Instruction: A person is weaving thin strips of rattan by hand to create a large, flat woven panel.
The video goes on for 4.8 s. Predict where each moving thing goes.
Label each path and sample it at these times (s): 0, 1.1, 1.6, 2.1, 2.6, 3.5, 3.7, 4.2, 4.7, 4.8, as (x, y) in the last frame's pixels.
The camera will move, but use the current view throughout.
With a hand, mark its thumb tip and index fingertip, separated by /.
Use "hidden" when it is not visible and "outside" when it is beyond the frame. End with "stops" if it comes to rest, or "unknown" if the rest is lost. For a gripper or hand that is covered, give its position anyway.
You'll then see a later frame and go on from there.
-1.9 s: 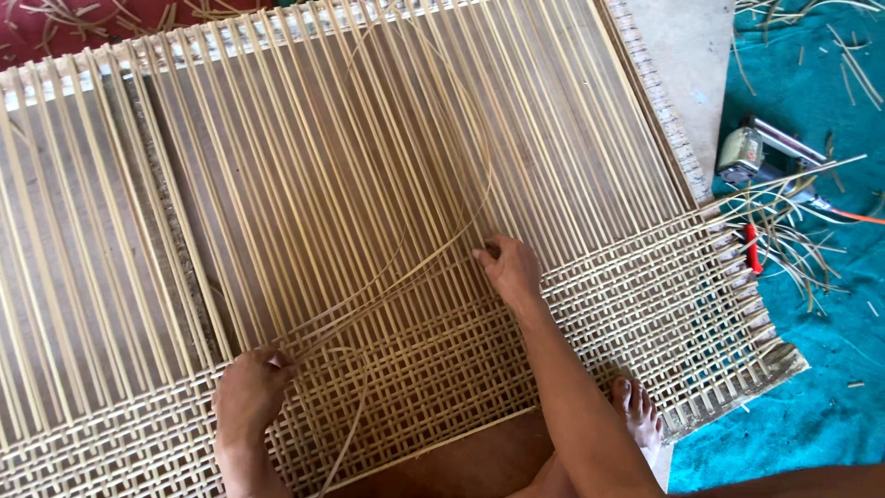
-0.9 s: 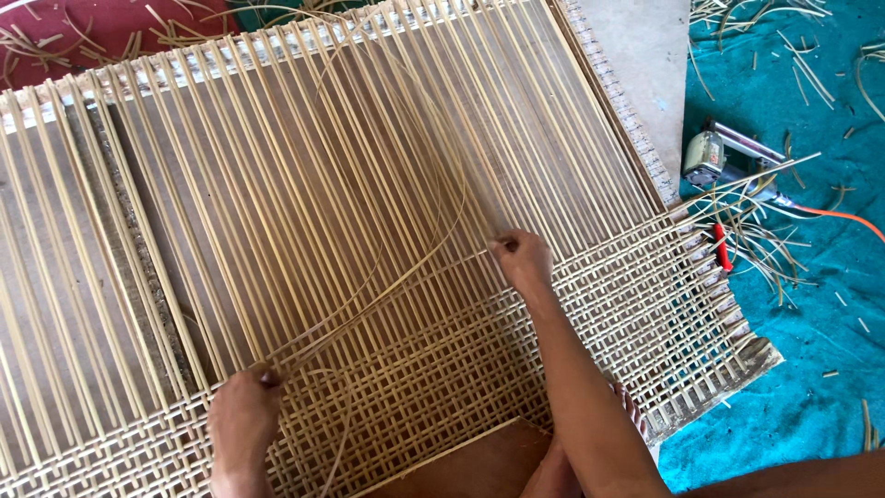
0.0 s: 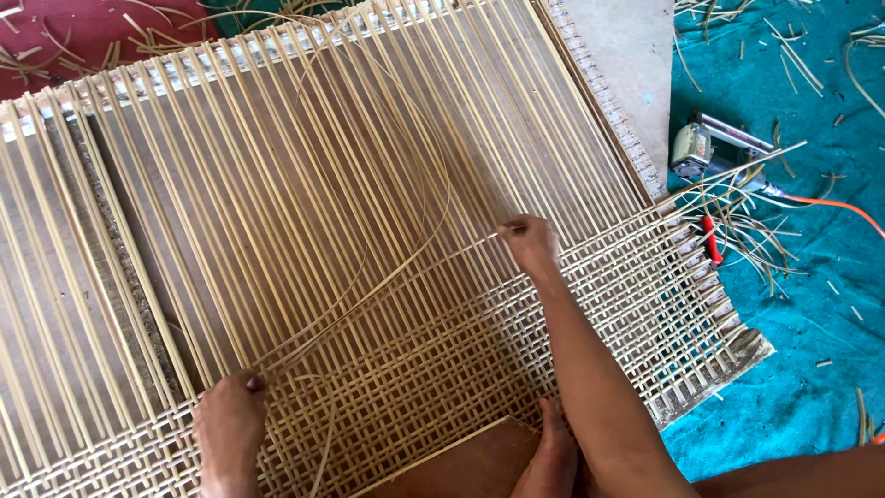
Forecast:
long thin rattan strip: (380, 299) (461, 274) (454, 274) (467, 276) (444, 295) (396, 329) (394, 332) (454, 310) (474, 300) (475, 300)
left hand: (262, 391)/(267, 387) (328, 374)/(310, 387) (289, 377)/(282, 380) (298, 377)/(292, 376) (304, 377)/(289, 369) (374, 374)/(375, 337) (373, 377)/(376, 344) (416, 349)/(427, 319) (457, 336)/(457, 304) (457, 337)/(457, 305)
right hand: (499, 230)/(508, 223) (650, 203)/(646, 205) (644, 188)/(634, 185) (701, 177)/(684, 181) (593, 216)/(583, 214) (435, 316)/(415, 302) (431, 332)/(408, 320) (485, 299)/(468, 290) (501, 298)/(484, 287) (501, 299)/(484, 288)

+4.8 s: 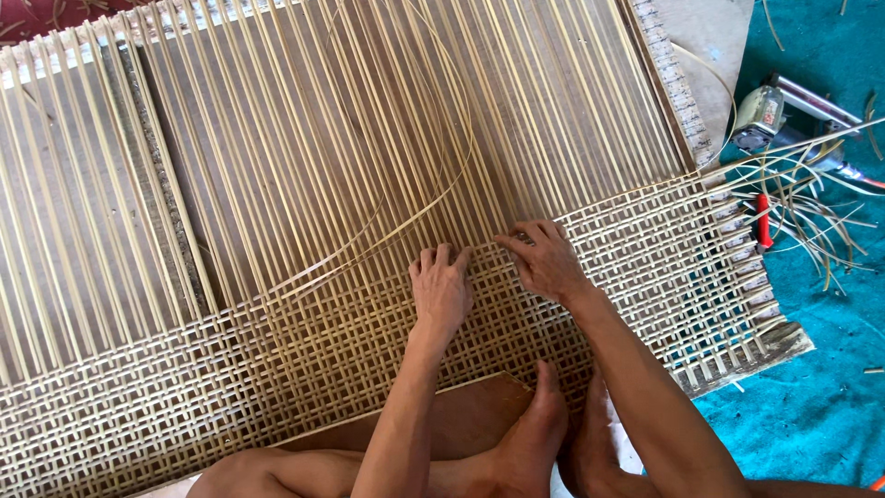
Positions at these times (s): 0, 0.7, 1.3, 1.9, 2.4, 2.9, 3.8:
long thin rattan strip: (481, 248) (372, 285) (311, 308) (309, 308) (337, 299) (352, 303) (352, 303)
left hand: (463, 286)/(467, 255) (362, 316)/(366, 288) (275, 340)/(289, 311) (283, 341)/(292, 322) (260, 341)/(271, 319) (238, 349)/(247, 322) (239, 346)/(245, 323)
right hand: (513, 254)/(496, 240) (415, 292)/(396, 276) (379, 310)/(362, 290) (349, 324)/(336, 302) (354, 339)/(345, 309) (356, 360)/(349, 321) (529, 224)/(516, 173)

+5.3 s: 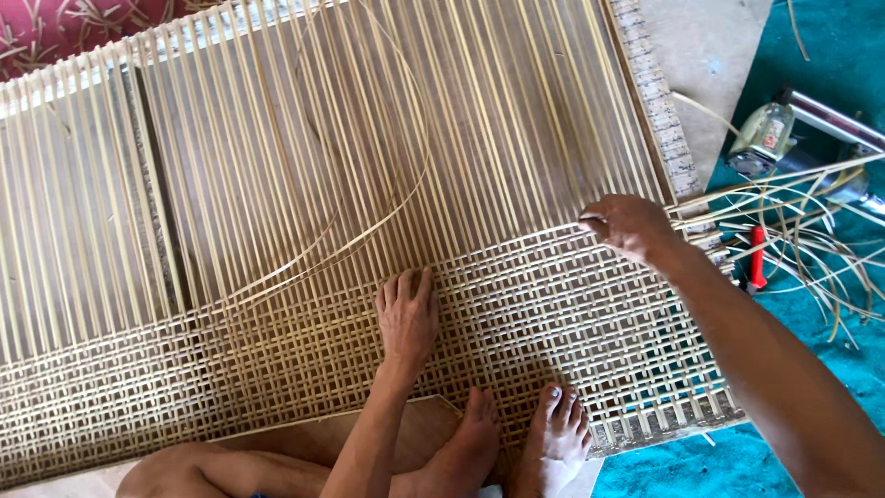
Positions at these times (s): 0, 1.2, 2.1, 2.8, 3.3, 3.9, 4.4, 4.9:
long thin rattan strip: (477, 252) (507, 245) (484, 244) (503, 228) (505, 224) (515, 223) stops
left hand: (432, 294)/(429, 272) (513, 256)/(512, 266) (453, 261)/(450, 269) (464, 247)/(461, 252) (470, 239)/(468, 243) (470, 237)/(464, 243) (473, 236)/(469, 238) (473, 237)/(466, 236)
right hand: (590, 223)/(586, 224) (541, 228)/(533, 231) (527, 214)/(528, 220) (550, 202)/(554, 207) (558, 201)/(556, 204) (574, 198)/(572, 199) (571, 199)/(571, 201) (590, 192)/(591, 190)

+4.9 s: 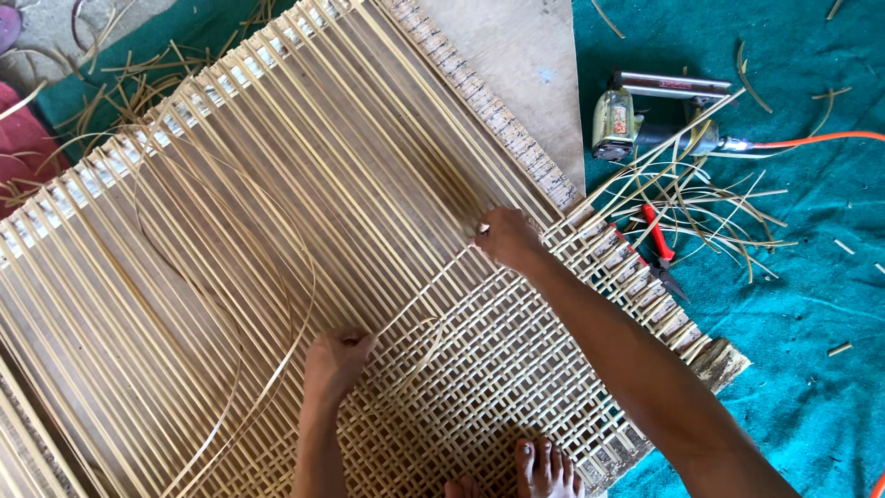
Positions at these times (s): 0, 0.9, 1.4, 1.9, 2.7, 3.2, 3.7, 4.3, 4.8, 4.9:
long thin rattan strip: (423, 290) (443, 266) (451, 258) (460, 252) (485, 243) (488, 244) (496, 251) (492, 252) (496, 257) (497, 257)
left hand: (375, 340)/(373, 336) (382, 331)/(385, 328) (388, 327)/(390, 326) (405, 312)/(396, 325) (429, 316)/(422, 303) (422, 324)/(425, 308) (433, 318)/(439, 300) (493, 299)/(490, 263) (493, 313)/(488, 278) (495, 314)/(490, 282)
right hand: (476, 240)/(478, 235) (501, 207)/(510, 204) (516, 196)/(525, 188) (537, 193)/(545, 190) (830, 77)/(824, 82) (597, 155)/(594, 157) (635, 158)/(635, 159) (541, 254)/(515, 239) (534, 266)/(517, 247) (533, 272)/(521, 250)

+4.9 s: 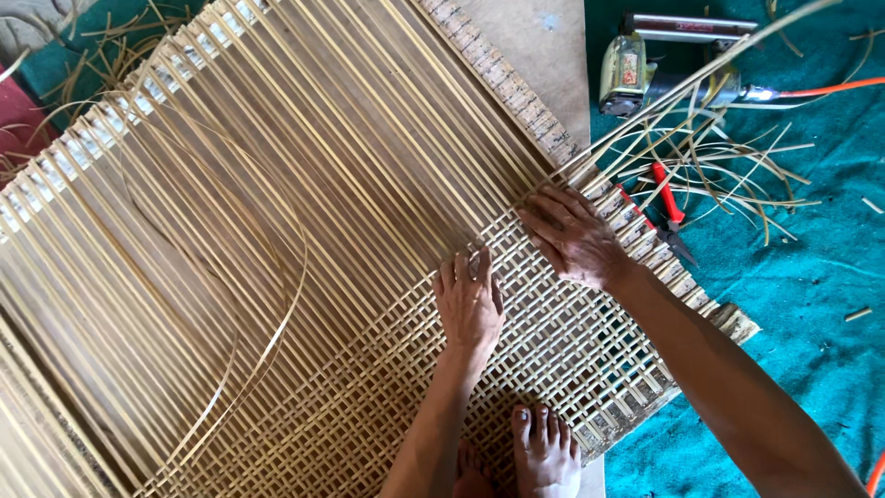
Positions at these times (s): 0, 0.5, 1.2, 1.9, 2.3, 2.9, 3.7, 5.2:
long thin rattan strip: (498, 224) (492, 228) (430, 280) (396, 315) stops
left hand: (490, 281)/(484, 248) (480, 290)/(475, 258) (433, 321)/(406, 298) (384, 358)/(340, 341) (386, 362)/(341, 346) (389, 364)/(343, 349) (181, 488)/(171, 477) outside
right hand: (529, 236)/(516, 214) (523, 239)/(513, 216) (454, 298)/(441, 270) (423, 330)/(405, 296) (417, 342)/(396, 308) (447, 318)/(435, 274) (464, 354)/(440, 308) (349, 353)/(338, 349)

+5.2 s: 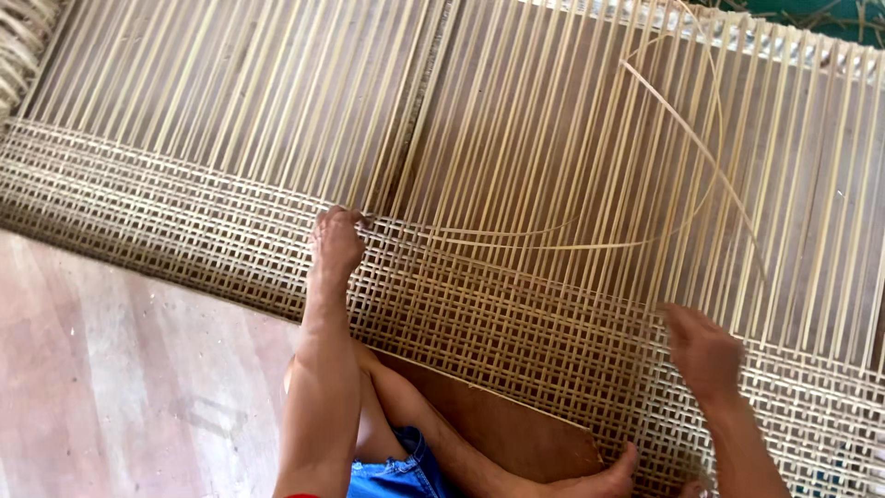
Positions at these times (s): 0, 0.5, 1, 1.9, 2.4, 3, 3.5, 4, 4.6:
long thin rattan strip: (691, 138) (564, 286) (627, 308) (419, 241) (406, 236) (311, 290) (306, 270) (318, 248) (325, 248)
left hand: (355, 235)/(367, 228) (356, 234)/(366, 225) (524, 301)/(526, 272) (498, 275)/(492, 279) (453, 261)/(454, 266) (387, 265)/(395, 271) (409, 260)/(412, 261) (415, 252)/(415, 256) (420, 252)/(418, 253)

